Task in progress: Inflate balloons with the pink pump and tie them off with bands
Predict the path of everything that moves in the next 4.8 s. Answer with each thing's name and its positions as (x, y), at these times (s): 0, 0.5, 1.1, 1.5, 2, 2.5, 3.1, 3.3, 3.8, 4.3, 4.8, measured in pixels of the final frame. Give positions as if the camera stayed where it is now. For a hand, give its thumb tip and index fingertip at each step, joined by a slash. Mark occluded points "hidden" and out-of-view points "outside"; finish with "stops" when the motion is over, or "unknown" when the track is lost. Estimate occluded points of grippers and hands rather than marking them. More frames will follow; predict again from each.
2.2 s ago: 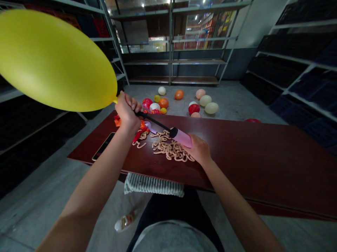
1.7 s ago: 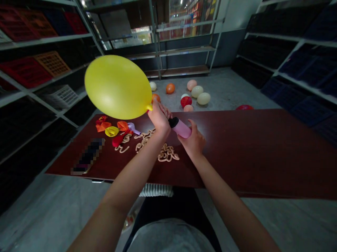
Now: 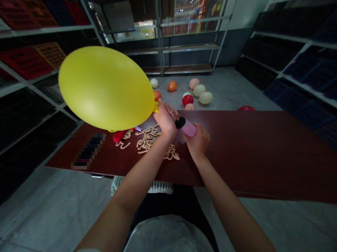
inflated yellow balloon: (106, 88) (87, 110) (3, 110) (74, 60) (95, 109) (27, 132) (65, 66) (112, 49) (68, 90) outside (24, 65)
pink hand pump: (187, 127) (168, 133) (163, 137) (181, 127) (174, 129) (163, 138) (181, 129) (185, 125) (170, 131) (163, 139) (179, 129)
left hand: (157, 95)/(166, 113) (136, 111)/(135, 121) (81, 99)/(86, 116) (135, 81)/(142, 98) (147, 104)/(149, 114) (95, 114)/(95, 127) (121, 71)/(136, 97) (163, 82)/(168, 101) (141, 106)/(142, 119) (73, 111)/(80, 130) (121, 80)/(132, 99)
right hand: (186, 131)/(191, 126) (174, 139)/(177, 132) (170, 141)/(173, 134) (179, 133)/(185, 127) (177, 135)/(180, 128) (170, 141)/(174, 133) (178, 133)/(184, 128) (180, 131)/(187, 126) (174, 137)/(177, 128) (169, 143)/(172, 133) (179, 133)/(185, 127)

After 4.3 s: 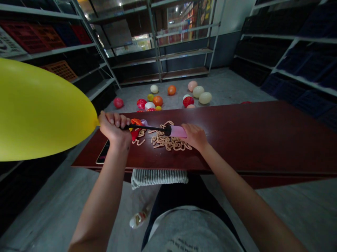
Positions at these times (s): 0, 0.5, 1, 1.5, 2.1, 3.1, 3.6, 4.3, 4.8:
inflated yellow balloon: (39, 110) (84, 75) (120, 71) (89, 117) (58, 94) (96, 125) (49, 123) (131, 83) (94, 119)
pink hand pump: (176, 131) (189, 121) (190, 120) (177, 129) (185, 124) (179, 128) (180, 128) (192, 121) (180, 129)
left hand: (105, 110)/(112, 124) (141, 83)/(151, 97) (166, 93)/(171, 107) (130, 111)/(133, 121) (122, 89)/(134, 104) (136, 107)/(140, 118) (106, 99)/(120, 116) (168, 99)/(174, 114) (139, 114)/(143, 124)
right hand: (179, 137)/(181, 128) (188, 127)/(192, 121) (189, 126)/(193, 120) (182, 133)/(184, 127) (185, 130)/(189, 125) (182, 133)/(186, 126) (182, 132)/(185, 126) (190, 125)/(193, 117) (184, 133)/(185, 125)

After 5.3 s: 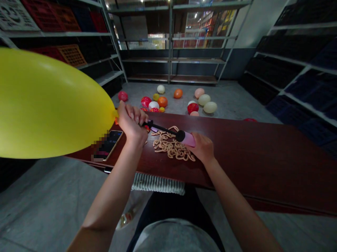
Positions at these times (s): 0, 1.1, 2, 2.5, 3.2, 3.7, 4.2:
inflated yellow balloon: (50, 104) (105, 114) (107, 54) (148, 86) (64, 115) (94, 81) (145, 73)
pink hand pump: (187, 139) (188, 136) (201, 131) (197, 131) (182, 139) (199, 133) (196, 132)
left hand: (121, 99)/(130, 118) (154, 112)/(159, 124) (167, 86)/(176, 107) (179, 104)/(181, 116) (121, 111)/(123, 124) (163, 89)/(171, 109) (177, 104)/(180, 117)
right hand: (186, 142)/(191, 135) (185, 140)/(192, 134) (192, 135)/(200, 129) (192, 135)/(200, 131) (182, 144)/(188, 136) (193, 137)/(200, 131) (193, 135)/(200, 131)

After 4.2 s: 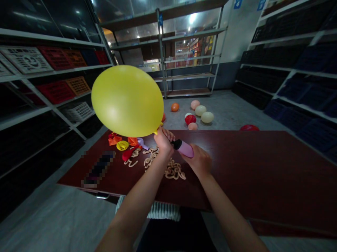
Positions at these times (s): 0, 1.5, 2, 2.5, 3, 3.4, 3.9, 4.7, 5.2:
inflated yellow balloon: (127, 101) (141, 101) (94, 144) (61, 148) (88, 92) (135, 96) (61, 148) (102, 80) (111, 92)
pink hand pump: (184, 148) (190, 147) (175, 155) (170, 159) (185, 150) (186, 147) (172, 157) (187, 149) (180, 151)
left hand: (162, 123)/(164, 135) (170, 117)/(174, 132) (141, 132)/(145, 144) (112, 132)/(114, 145) (155, 115)/(163, 133) (166, 121)/(167, 133) (123, 132)/(123, 145) (167, 109)/(171, 129) (157, 118)/(160, 134)
right hand: (183, 151)/(189, 146) (186, 149)/(193, 145) (177, 158)/(182, 150) (173, 162)/(179, 153) (182, 153)/(189, 147) (183, 151)/(190, 146) (174, 161)/(179, 153) (181, 153)/(189, 148) (178, 155)/(185, 149)

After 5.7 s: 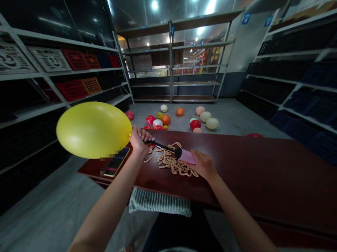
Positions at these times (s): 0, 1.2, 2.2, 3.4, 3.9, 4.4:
inflated yellow balloon: (94, 130) (156, 83) (87, 92) (21, 140) (93, 115) (199, 119)
pink hand pump: (186, 155) (195, 147) (193, 151) (166, 157) (148, 157) (150, 157)
left hand: (138, 125)/(139, 137) (182, 121)/(182, 129) (148, 113)/(154, 126) (103, 121)/(112, 138) (129, 133)/(127, 152) (171, 156)/(171, 158)
right hand: (185, 160)/(190, 153) (192, 152)/(198, 147) (192, 155)/(196, 147) (174, 164)/(157, 159) (154, 156)/(143, 153) (173, 157)/(162, 147)

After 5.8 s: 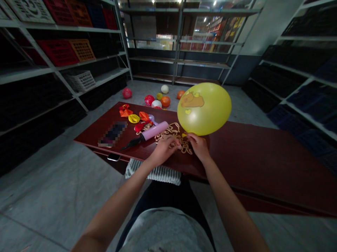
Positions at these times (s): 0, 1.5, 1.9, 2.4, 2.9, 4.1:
inflated yellow balloon: (204, 109) (173, 119) (180, 108) (196, 70) (221, 68) (218, 65)
tan elastic band: (179, 145) (164, 155) (177, 132) (189, 110) (199, 93) (206, 88)
left hand: (180, 145)/(178, 145) (168, 142)/(171, 142) (180, 126)/(183, 127) (200, 89)/(202, 89) (203, 75)/(200, 80) (204, 76)/(201, 83)
right hand: (188, 136)/(185, 135) (169, 143)/(165, 128) (185, 125)/(176, 121) (213, 84)/(208, 92) (201, 90)/(199, 93) (211, 89)/(209, 97)

